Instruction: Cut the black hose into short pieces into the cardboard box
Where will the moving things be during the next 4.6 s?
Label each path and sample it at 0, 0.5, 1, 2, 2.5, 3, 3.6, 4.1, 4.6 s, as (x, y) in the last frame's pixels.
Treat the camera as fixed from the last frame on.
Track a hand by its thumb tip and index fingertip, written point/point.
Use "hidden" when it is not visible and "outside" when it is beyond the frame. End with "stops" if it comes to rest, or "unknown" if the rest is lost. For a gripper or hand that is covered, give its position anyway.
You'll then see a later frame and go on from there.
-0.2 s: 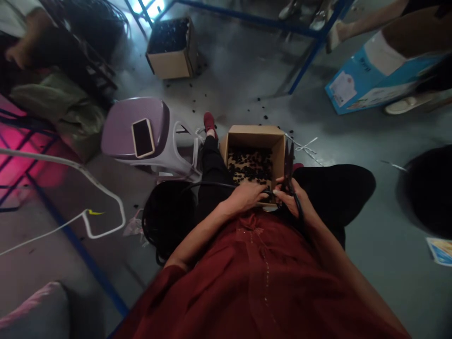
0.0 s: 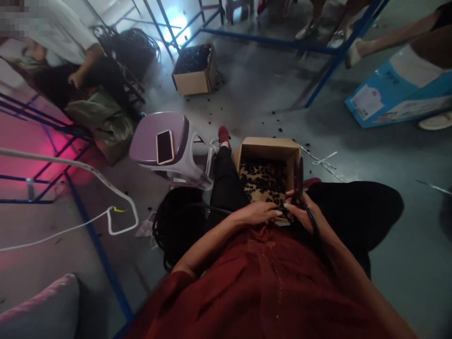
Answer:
black hose: (212, 208) (208, 216) (204, 220) (199, 221) (197, 218) (197, 214) (203, 211) (212, 211) (213, 211)
large black-handled scissors: (300, 191) (301, 190) (294, 190) (288, 196) (286, 199) (281, 204) stops
left hand: (281, 214)/(283, 216) (277, 202)/(277, 208) (273, 203)/(273, 209) (263, 193)/(265, 199) (258, 192)/(266, 188) (261, 187)/(265, 181) (264, 195)/(268, 190) (268, 196)/(269, 189) (268, 196)/(269, 189)
right hand: (285, 205)/(287, 195) (285, 197)/(286, 188) (279, 195)/(281, 187) unknown

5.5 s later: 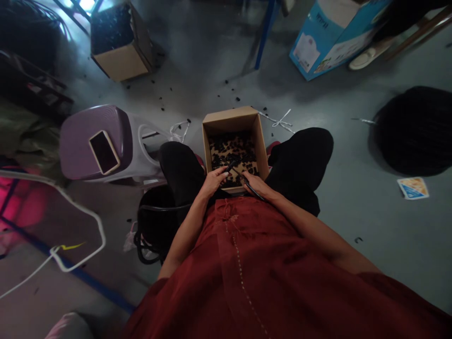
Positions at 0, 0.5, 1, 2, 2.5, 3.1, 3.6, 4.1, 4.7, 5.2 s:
black hose: (180, 207) (180, 207) (180, 207) (184, 205) (178, 211) (173, 216) (176, 214) stops
large black-handled scissors: (242, 177) (242, 176) (241, 176) (249, 163) (250, 159) (238, 175) stops
left hand: (228, 174)/(230, 167) (227, 174)/(229, 167) (227, 173)/(228, 166) (236, 182)/(239, 172) (222, 171)/(224, 168) (217, 165)/(218, 163) (223, 170)/(225, 165) stops
right hand: (245, 184)/(240, 179) (245, 184)/(241, 180) (244, 184)/(241, 179) (241, 176)/(243, 168) (242, 168)/(245, 164) (234, 184)/(235, 175) (234, 184)/(235, 175) (237, 182)/(237, 179) stops

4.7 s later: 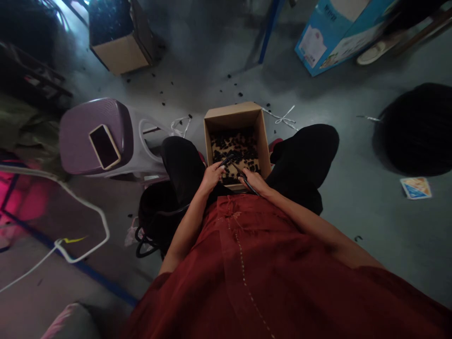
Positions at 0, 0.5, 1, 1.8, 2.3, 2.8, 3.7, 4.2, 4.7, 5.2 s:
large black-handled scissors: (242, 173) (242, 173) (247, 162) (265, 152) (261, 157) (244, 163) (245, 171) stops
left hand: (224, 167)/(227, 163) (224, 168)/(227, 164) (232, 175)/(234, 169) (234, 180)/(236, 175) (228, 173)/(231, 170) (219, 156)/(221, 156) (225, 165)/(227, 159) stops
right hand: (240, 179)/(240, 176) (240, 178)/(240, 175) (242, 170)/(244, 167) (252, 162)/(255, 155) (250, 162)/(253, 158) (241, 169)/(240, 167) (238, 174)/(237, 167) stops

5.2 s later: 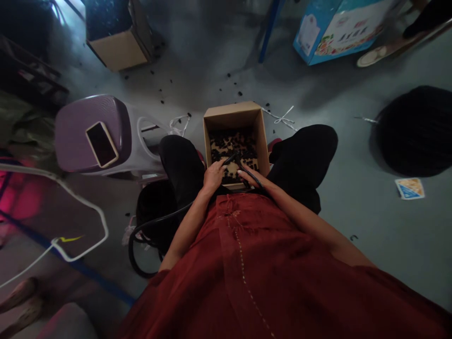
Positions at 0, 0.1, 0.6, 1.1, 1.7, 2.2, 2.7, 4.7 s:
left hand: (224, 167)/(228, 161) (225, 167)/(228, 161) (226, 166)/(228, 163) (225, 165)/(227, 164) (224, 165)/(227, 164) (223, 164)/(224, 158) (221, 163)/(222, 157) (225, 162)/(228, 170)

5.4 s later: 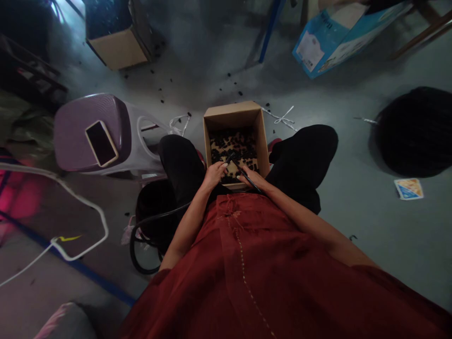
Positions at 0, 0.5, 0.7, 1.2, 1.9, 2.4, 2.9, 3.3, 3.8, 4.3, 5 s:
black hose: (178, 208) (178, 208) (178, 208) (176, 200) (176, 199) (177, 197) stops

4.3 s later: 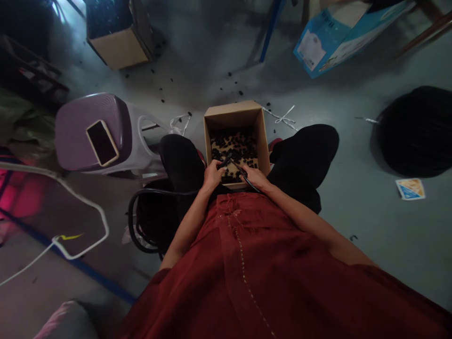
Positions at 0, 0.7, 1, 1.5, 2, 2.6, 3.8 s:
black hose: (177, 193) (177, 194) (177, 194) (178, 198) (179, 201) (206, 188) (175, 219)
large black-handled scissors: (242, 169) (242, 170) (242, 170) (247, 159) (251, 153) (284, 133) (260, 148)
left hand: (224, 168)/(222, 165) (224, 167)/(223, 165) (225, 167)/(224, 165) (228, 166)/(231, 167) (238, 168)/(239, 170) (197, 204)/(199, 199) (233, 169)/(236, 168)
right hand: (241, 176)/(241, 172) (242, 176)/(241, 172) (242, 176)/(241, 172) (242, 169)/(243, 165) (240, 163)/(244, 154) (269, 140)/(276, 135) (248, 157)/(252, 150)

